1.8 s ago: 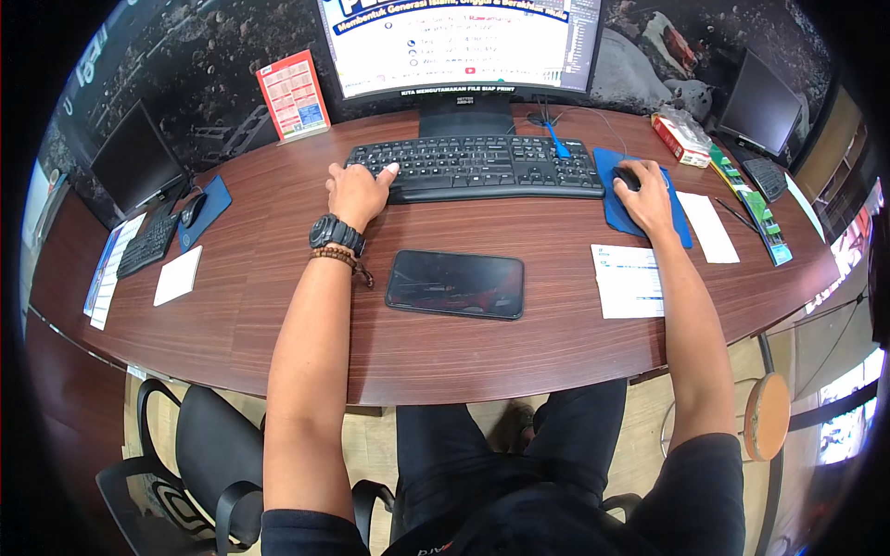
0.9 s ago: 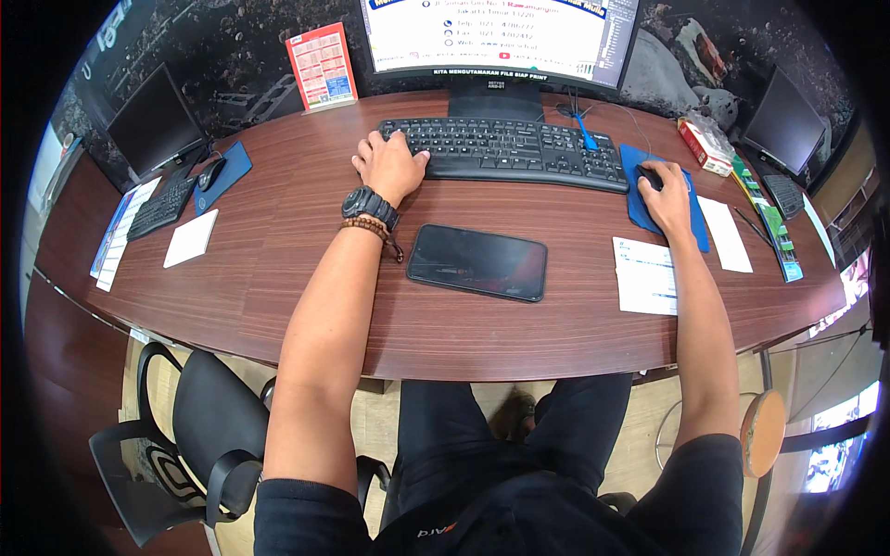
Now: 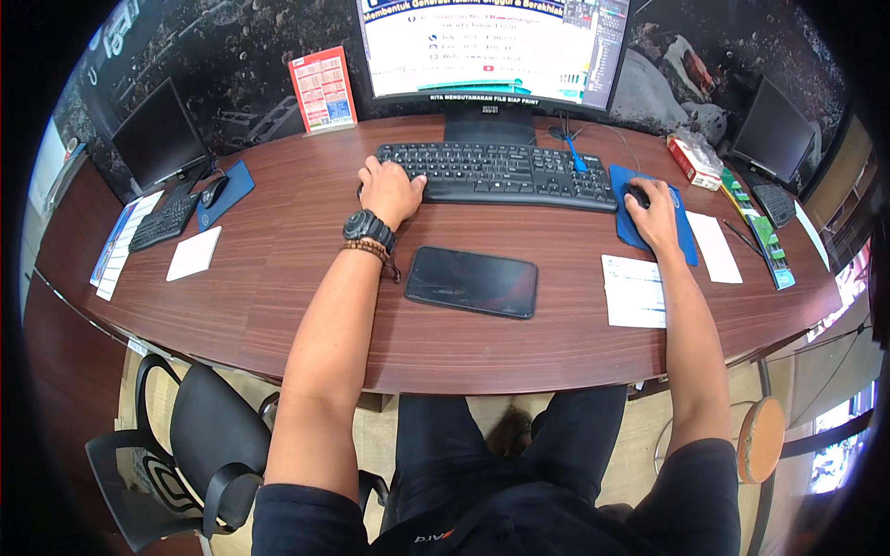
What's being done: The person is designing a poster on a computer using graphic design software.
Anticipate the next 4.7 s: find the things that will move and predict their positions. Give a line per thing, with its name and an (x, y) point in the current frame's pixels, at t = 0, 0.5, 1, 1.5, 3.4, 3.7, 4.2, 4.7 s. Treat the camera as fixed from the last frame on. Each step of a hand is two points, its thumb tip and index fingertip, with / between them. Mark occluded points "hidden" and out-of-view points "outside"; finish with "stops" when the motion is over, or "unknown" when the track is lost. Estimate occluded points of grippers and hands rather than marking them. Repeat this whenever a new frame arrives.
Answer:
left hand: (421, 181)/(390, 177) (391, 185)/(389, 167) (396, 183)/(396, 166) (441, 174)/(414, 160) (441, 162)/(433, 162) (443, 167)/(430, 161) (452, 177)/(424, 164) (450, 174)/(429, 160)

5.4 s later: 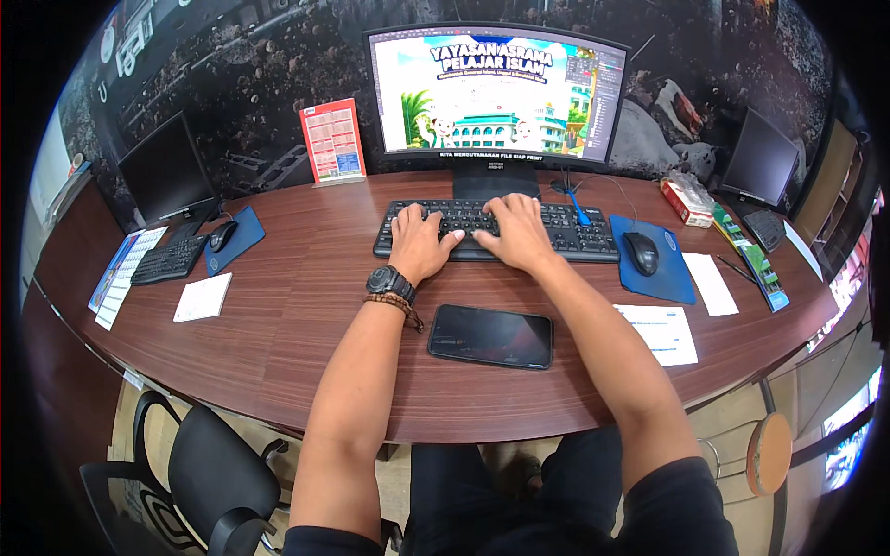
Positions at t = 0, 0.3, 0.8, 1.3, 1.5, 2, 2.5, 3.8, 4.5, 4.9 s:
left hand: (454, 231)/(434, 215) (444, 230)/(437, 222) (443, 232)/(433, 224) (442, 232)/(433, 223) (441, 233)/(434, 223) (437, 233)/(434, 224) (446, 233)/(417, 219) (430, 237)/(410, 223) (439, 232)/(412, 220) unknown
right hand: (480, 233)/(489, 213) (591, 219)/(585, 211) (593, 245)/(585, 238) (597, 241)/(593, 235) (596, 238)/(593, 230) (596, 242)/(594, 240) (539, 232)/(537, 217) (627, 245)/(630, 228) stops

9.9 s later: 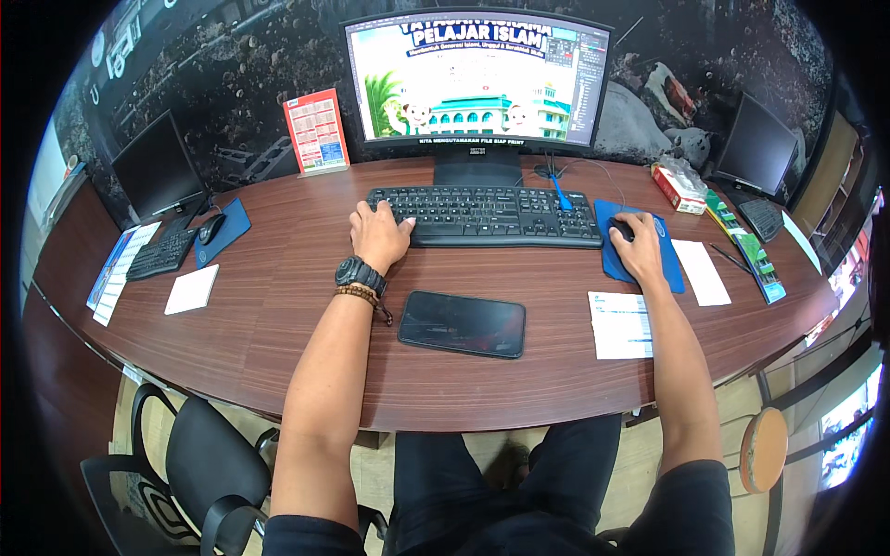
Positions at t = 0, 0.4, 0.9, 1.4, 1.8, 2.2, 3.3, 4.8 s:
left hand: (405, 223)/(381, 210) (381, 229)/(379, 213) (382, 227)/(382, 213) (431, 213)/(407, 204) (420, 214)/(382, 216) (421, 216)/(393, 213) (419, 219)/(413, 209) (413, 217)/(406, 207)
right hand: (616, 231)/(619, 216) (612, 231)/(616, 215) (613, 231)/(616, 216) (613, 230)/(617, 217) (611, 231)/(617, 215) (609, 218)/(611, 199) (478, 221)/(475, 217) (498, 198)/(488, 195)

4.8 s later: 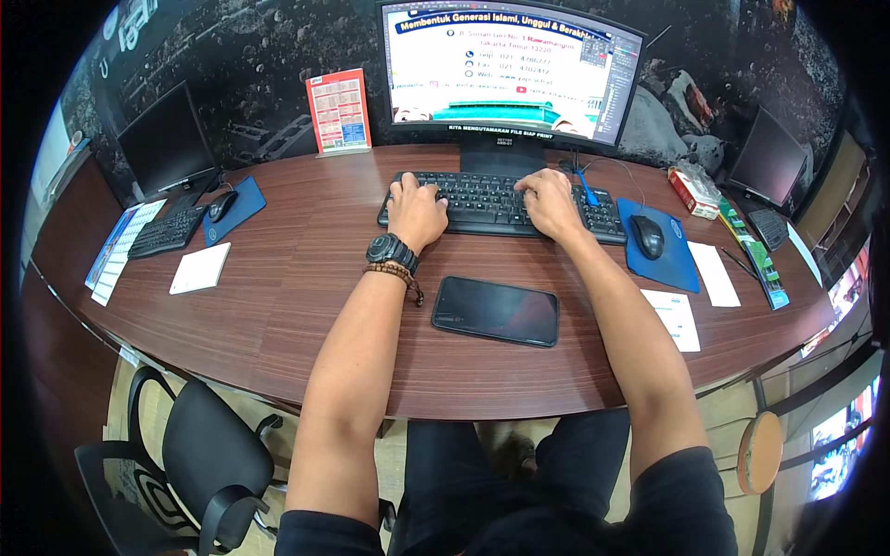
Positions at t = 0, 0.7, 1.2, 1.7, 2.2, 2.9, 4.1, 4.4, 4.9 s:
left hand: (444, 204)/(436, 193) (436, 206)/(433, 196) (447, 208)/(432, 189) (459, 225)/(412, 186) (458, 225)/(414, 188) (438, 208)/(424, 188) (453, 202)/(438, 186) (455, 206)/(442, 196) (456, 207)/(442, 196)
right hand: (529, 190)/(519, 187) (519, 198)/(513, 182) (581, 208)/(575, 201) (622, 217)/(618, 199) (602, 226)/(608, 221) (578, 210)/(574, 201) (622, 214)/(618, 206) (600, 214)/(593, 210) (590, 213)/(587, 204)

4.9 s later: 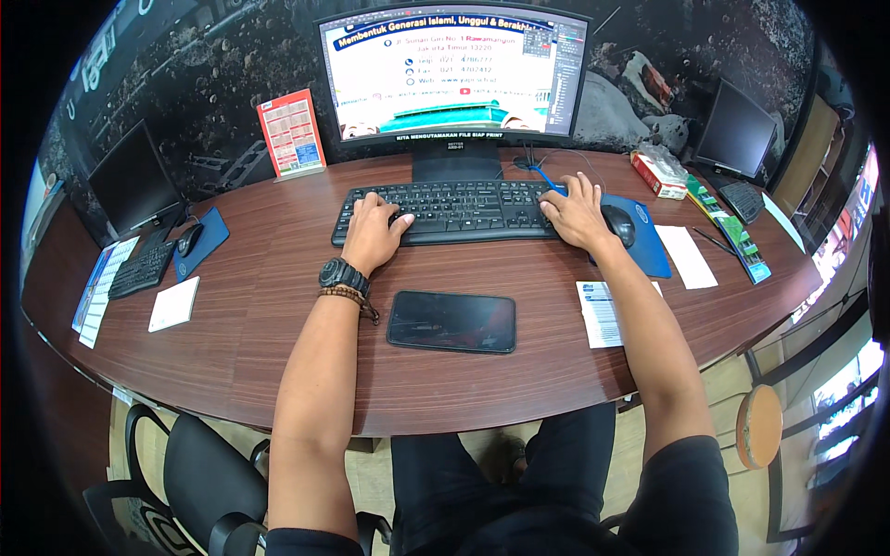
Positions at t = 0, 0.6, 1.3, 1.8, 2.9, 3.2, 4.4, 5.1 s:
left hand: (410, 217)/(396, 208) (408, 215)/(398, 207) (409, 216)/(398, 208) (408, 215)/(398, 207) (411, 216)/(393, 207) (407, 218)/(377, 210) (413, 223)/(384, 207) (414, 226)/(377, 206)
right hand: (549, 207)/(547, 199) (572, 205)/(560, 197) (582, 209)/(568, 205) (573, 206)/(563, 201) (546, 203)/(545, 199) (541, 203)/(540, 198) (605, 220)/(608, 205) (602, 221)/(604, 204)

